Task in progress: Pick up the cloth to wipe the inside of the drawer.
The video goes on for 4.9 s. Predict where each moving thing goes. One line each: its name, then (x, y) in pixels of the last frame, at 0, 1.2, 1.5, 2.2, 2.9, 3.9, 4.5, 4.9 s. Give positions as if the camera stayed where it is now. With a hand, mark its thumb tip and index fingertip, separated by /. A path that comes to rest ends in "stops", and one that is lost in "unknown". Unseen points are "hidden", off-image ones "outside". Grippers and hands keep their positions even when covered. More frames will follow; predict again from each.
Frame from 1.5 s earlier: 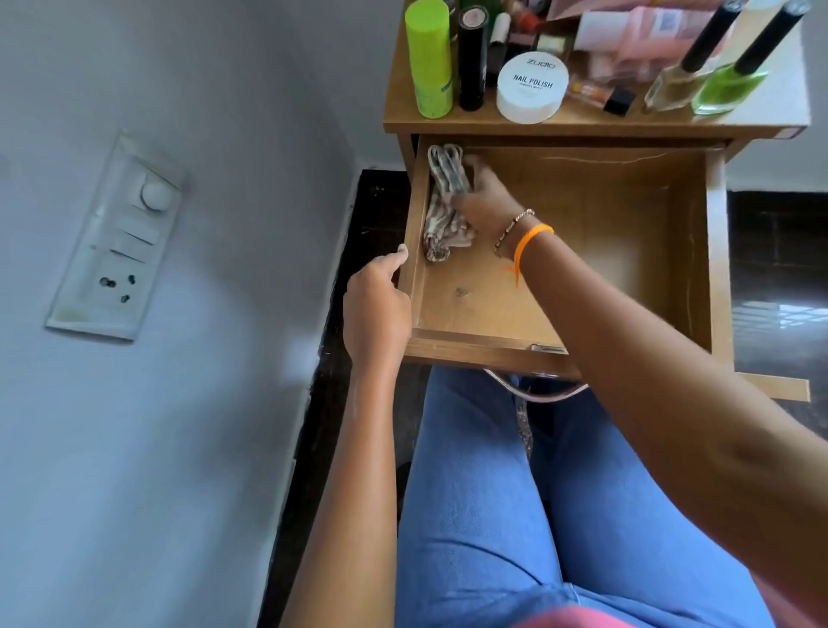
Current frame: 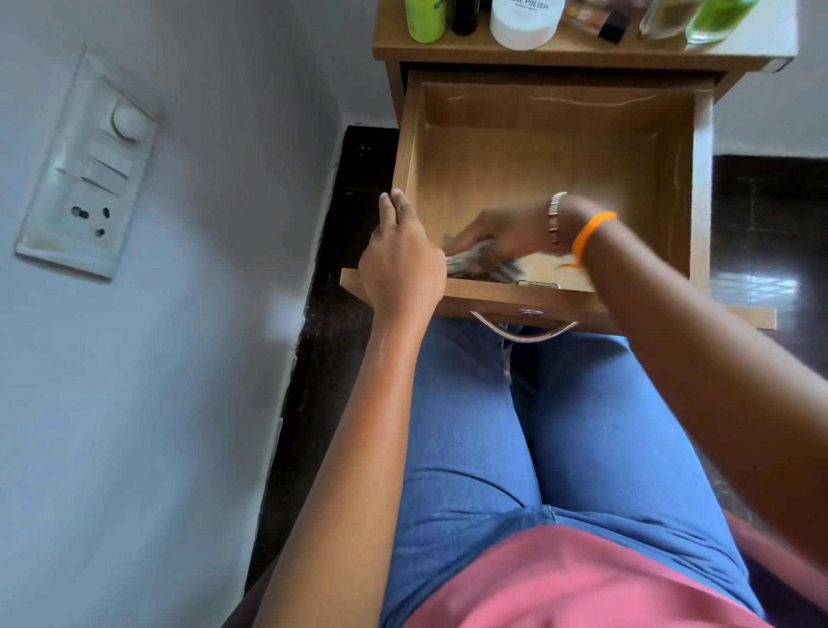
checkered cloth: (481, 264) (626, 278) (667, 281) (709, 121) (637, 177) (637, 273) (586, 183) (608, 113)
left hand: (412, 237)/(390, 183) (560, 250)/(534, 216) (562, 246)/(538, 219) (569, 247)/(551, 232) (578, 224)/(565, 236) (583, 226)/(572, 239) (541, 203)/(553, 200) (462, 177)/(446, 118)
right hand: (478, 268)/(442, 264) (614, 273)/(567, 274) (653, 283)/(611, 274) (612, 162)/(609, 153) (653, 178)/(649, 163) (649, 261)/(646, 258) (594, 170)/(573, 154) (620, 126)/(660, 107)

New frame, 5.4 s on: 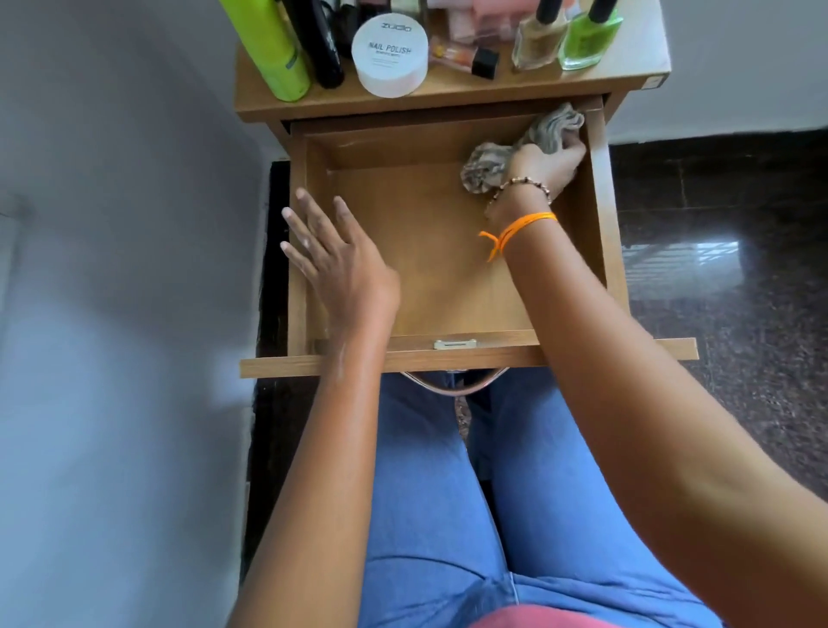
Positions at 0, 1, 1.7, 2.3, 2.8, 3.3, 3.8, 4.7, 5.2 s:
checkered cloth: (515, 150) (331, 189) (342, 251) (279, 286) (284, 210) (334, 147) (501, 128) (575, 133) (622, 320)
left hand: (359, 258)/(328, 192) (299, 278)/(294, 202) (271, 315)/(285, 245) (265, 353)/(228, 272) (295, 360)/(285, 304) (290, 358)/(290, 303) (427, 315)/(448, 294) (480, 289)/(486, 292) (476, 292)/(487, 295)
right hand: (523, 167)/(548, 141) (336, 199)/(326, 162) (354, 248)/(328, 212) (322, 301)/(280, 291) (324, 223)/(284, 216) (369, 177)/(349, 163) (508, 140)/(486, 107) (618, 160)/(577, 128) (639, 304)/(582, 310)

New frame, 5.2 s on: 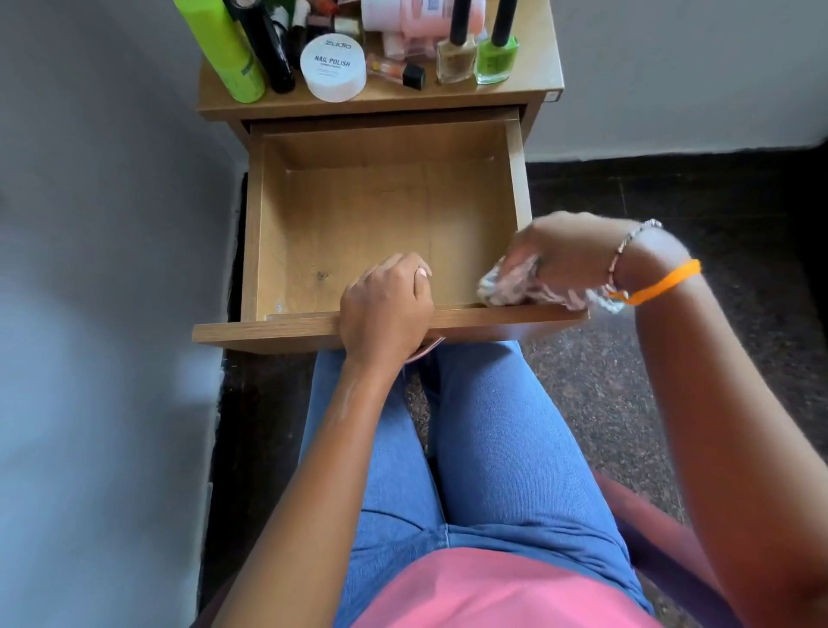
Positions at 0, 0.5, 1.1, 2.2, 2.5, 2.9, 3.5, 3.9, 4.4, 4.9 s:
checkered cloth: (528, 286) (455, 298) (371, 305) (376, 302) (431, 297) (452, 290) (396, 169) (292, 219) (456, 277) (443, 227)
left hand: (408, 267)/(421, 272) (336, 294)/(324, 284) (308, 320)/(231, 301) (337, 316)/(294, 277) (367, 291)/(343, 263) (367, 291)/(353, 248) (319, 281)/(337, 281) (301, 289)/(311, 268) (380, 245)/(394, 252) (390, 252)/(400, 263)
right hand: (539, 272)/(497, 280) (478, 285)/(445, 301) (414, 277)/(360, 303) (397, 306)/(375, 311) (439, 287)/(416, 301) (467, 279)/(432, 292) (399, 201)/(396, 161) (334, 248)/(303, 233) (461, 269)/(437, 266) (443, 235)/(447, 226)

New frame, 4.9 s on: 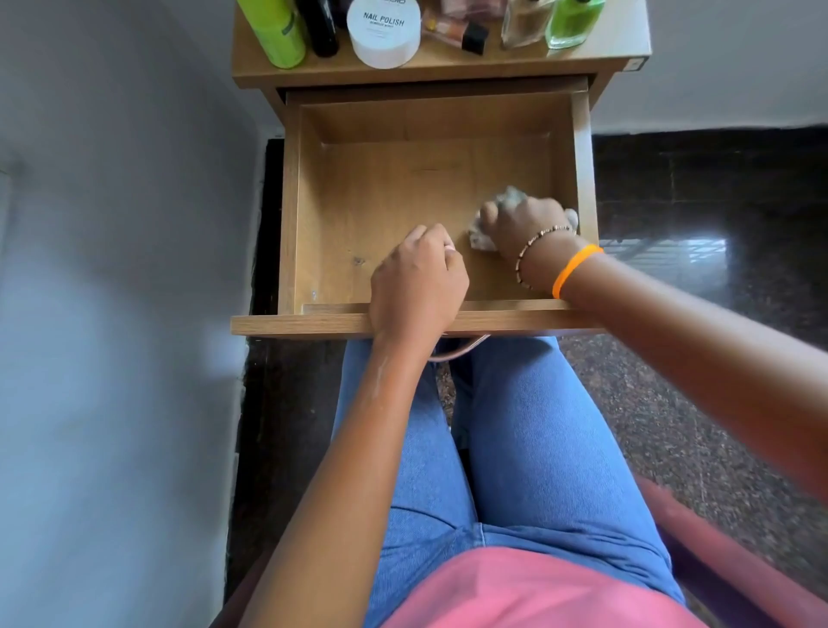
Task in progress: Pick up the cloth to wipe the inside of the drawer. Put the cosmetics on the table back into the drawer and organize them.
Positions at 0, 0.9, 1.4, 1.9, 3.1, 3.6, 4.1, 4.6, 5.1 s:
checkered cloth: (498, 216) (522, 191) (616, 135) outside outside stops
pink Vaseline lotion tube: hidden outside outside outside outside outside outside (488, 221) (521, 205)
left hand: (437, 241)/(446, 253) (506, 193)/(489, 187) (558, 124)/(556, 123) (582, 100)/(600, 94) (563, 52)/(577, 42) (530, 30)/(560, 12) (480, 19)/(536, 21) (460, 233)/(464, 202) (485, 238)/(503, 204)
right hand: (491, 221)/(494, 210) (528, 195)/(500, 154) (610, 160)/(609, 93) outside outside outside outside (541, 126)/(518, 107) (538, 225)/(522, 195)

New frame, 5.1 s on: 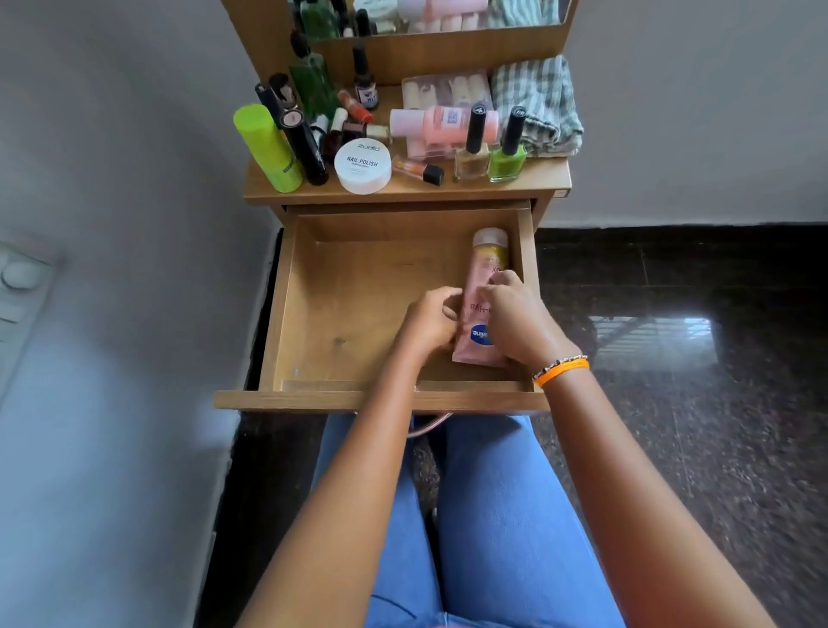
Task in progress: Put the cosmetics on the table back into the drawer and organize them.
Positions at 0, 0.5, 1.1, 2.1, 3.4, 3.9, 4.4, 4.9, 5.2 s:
beige nail polish bottle: (472, 154) (472, 154) (471, 137) (308, 362) (294, 371) (288, 370) stops
green nail polish bottle: (507, 155) (507, 155) (507, 152) (340, 368) (320, 369) (315, 370) stops
left hand: (450, 325)/(467, 296) (451, 245)/(458, 238) (475, 125)/(468, 114) (309, 362)/(313, 353) (297, 357)/(298, 343) (292, 357)/(296, 342) (295, 335)/(301, 320) (303, 211)/(316, 208) (263, 152)/(254, 145)
right hand: (493, 316)/(481, 290) (510, 212)/(504, 196) (508, 130)/(517, 124) (332, 361)/(334, 357) (307, 357)/(316, 354) (301, 359)/(310, 356) (304, 349)/(313, 337) (349, 213)/(339, 216) (324, 104)/(314, 111)

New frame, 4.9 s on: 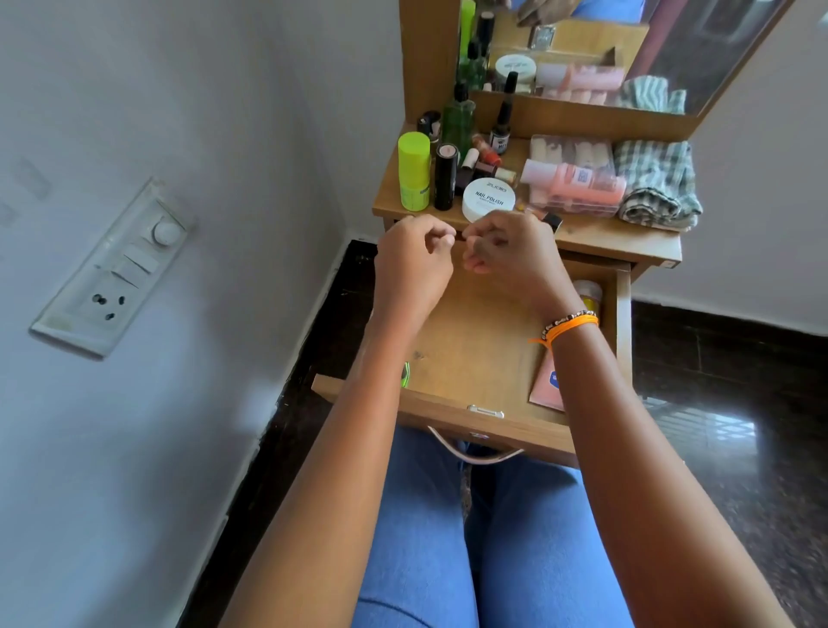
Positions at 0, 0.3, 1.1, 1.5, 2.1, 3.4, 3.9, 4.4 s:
orange nail polish bottle: (424, 127) (424, 127) (426, 124) (461, 84) (442, 341) (413, 376) stops
left hand: (444, 231)/(453, 230) (421, 174)/(416, 167) (423, 171)/(396, 150) (414, 184)/(402, 172) (387, 326)/(402, 320) (399, 343)/(406, 336) (420, 222)/(422, 216) (433, 189)/(405, 164)
right hand: (479, 241)/(468, 241) (483, 145)/(471, 149) (431, 126)/(411, 121) (492, 63)/(475, 43) (446, 328)/(444, 321) (408, 372)/(416, 371) (459, 235)/(454, 232) (441, 182)/(454, 156)

